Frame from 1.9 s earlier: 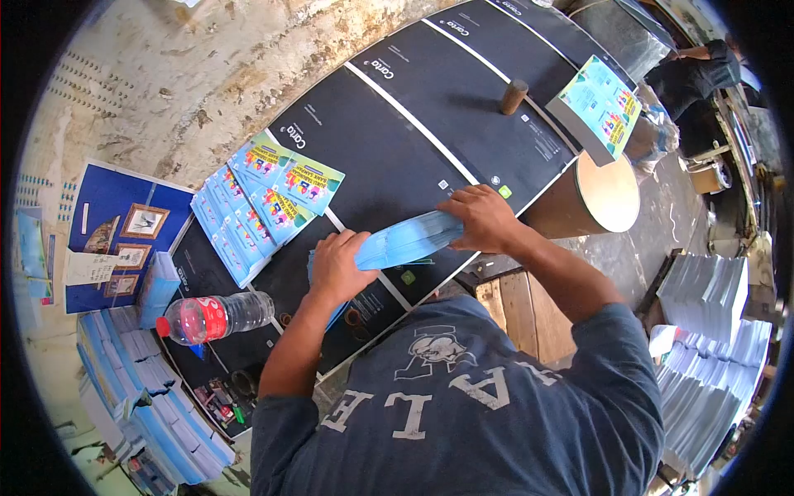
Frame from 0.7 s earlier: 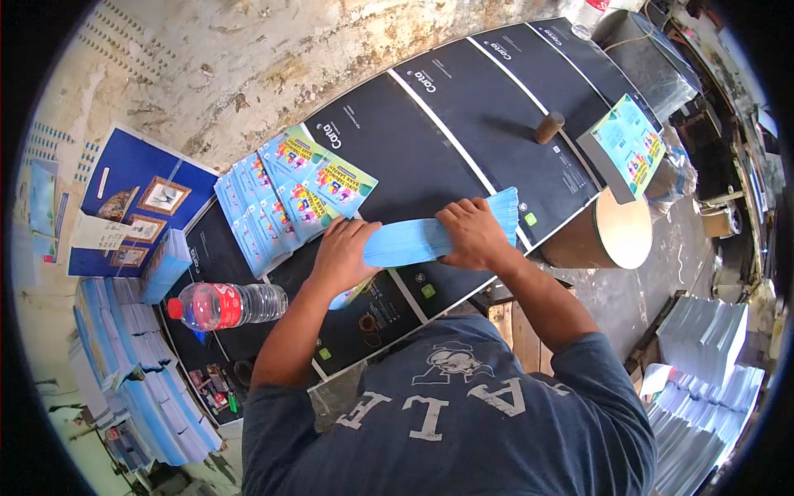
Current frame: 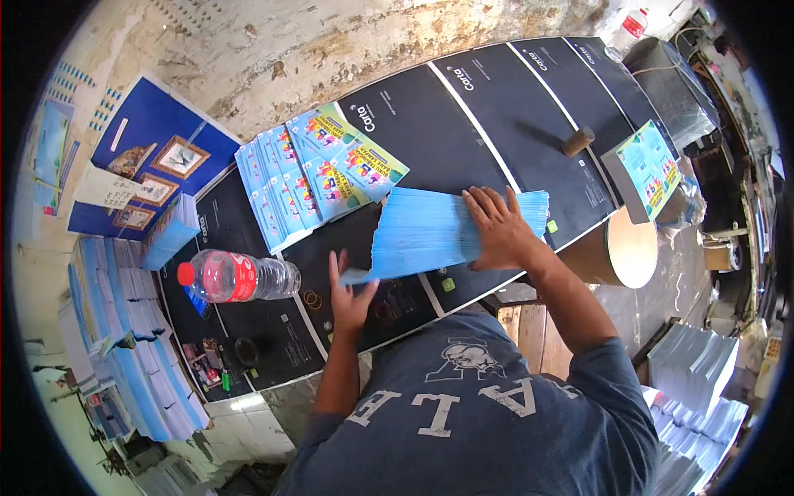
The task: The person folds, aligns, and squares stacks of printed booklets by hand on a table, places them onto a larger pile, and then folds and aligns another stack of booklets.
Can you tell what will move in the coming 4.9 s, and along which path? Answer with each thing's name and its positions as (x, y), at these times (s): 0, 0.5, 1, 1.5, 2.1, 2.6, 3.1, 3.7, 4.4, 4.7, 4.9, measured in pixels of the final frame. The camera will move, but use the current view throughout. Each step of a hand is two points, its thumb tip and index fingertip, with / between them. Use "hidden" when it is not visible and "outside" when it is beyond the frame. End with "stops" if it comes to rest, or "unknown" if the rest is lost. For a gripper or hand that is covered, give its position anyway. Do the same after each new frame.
stack of blue folded booklets: (447, 231) (452, 229) (448, 225) (470, 225) (465, 193) (463, 199) (476, 186) (476, 259) (455, 260) (452, 258) (448, 257)
left hand: (380, 285)/(339, 253) (398, 266)/(363, 230) (398, 256)/(380, 184) (409, 250)/(402, 202) (410, 230)/(385, 187) (409, 231)/(382, 194) (429, 201)/(421, 186) (437, 258)/(428, 246) (433, 252)/(411, 249) (423, 250)/(405, 246) (425, 249)/(403, 245)
right hand: (474, 265)/(469, 191) (493, 266)/(467, 200) (510, 266)/(474, 216) (574, 176)/(553, 166) (556, 176)/(526, 169) (558, 194)/(527, 184) (581, 189)/(536, 187) (374, 219)/(406, 210) (398, 212)/(410, 206) (448, 222)/(466, 222) (449, 230)/(464, 224)

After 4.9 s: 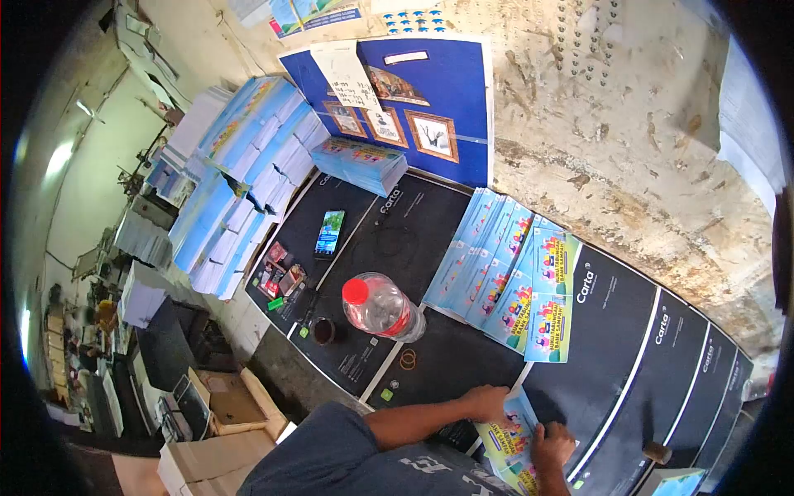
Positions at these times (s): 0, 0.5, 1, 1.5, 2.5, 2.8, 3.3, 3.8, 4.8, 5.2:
stack of blue folded booklets: (514, 444) (520, 450) (519, 446) (534, 448) (547, 449) (548, 449) (544, 444) (539, 445) (543, 444) (552, 441)
left hand: (511, 429)/(503, 402) (510, 433)/(505, 410) (512, 428)/(511, 404) (513, 443)/(532, 413) (525, 446)/(571, 435) (523, 441)/(566, 437) (526, 439)/(558, 431) (506, 439)/(547, 434) (508, 440)/(549, 435) (513, 440)/(550, 434)
right hand: (536, 428)/(547, 435) (552, 461)/(554, 468) (547, 453)/(562, 450) (528, 487)/(568, 464) (521, 476)/(575, 455) (519, 476)/(573, 457) (535, 475)/(562, 457) (557, 466)/(557, 434) (565, 462)/(564, 433) (577, 458)/(575, 436)

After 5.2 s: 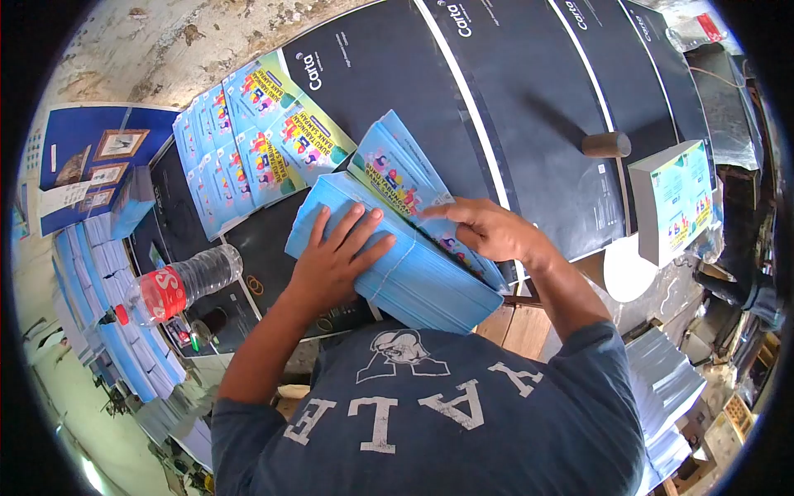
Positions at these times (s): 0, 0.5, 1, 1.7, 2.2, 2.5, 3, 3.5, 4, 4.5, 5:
right hand: (458, 238)/(425, 216) (433, 263)/(427, 231) (436, 253)/(427, 226) (430, 261)/(422, 226) (436, 251)/(422, 223) (430, 259)/(416, 227) (431, 263)/(419, 227) (428, 262)/(421, 232) (428, 267)/(420, 230) (431, 260)/(419, 225) (426, 264)/(422, 234)

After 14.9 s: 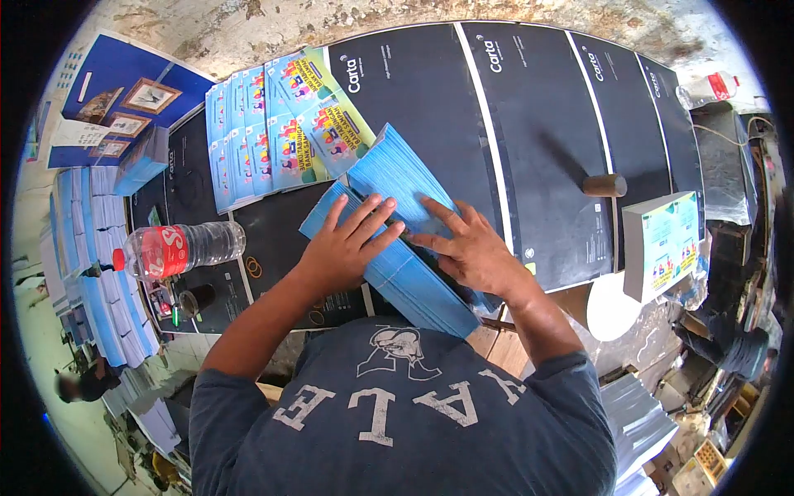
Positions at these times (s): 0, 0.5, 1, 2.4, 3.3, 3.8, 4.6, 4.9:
right hand: (432, 259)/(427, 245) (425, 269)/(427, 245) (428, 265)/(429, 244) (425, 266)/(424, 240) (425, 275)/(426, 248) (423, 277)/(422, 253) (425, 272)/(419, 252) (419, 278)/(418, 259)

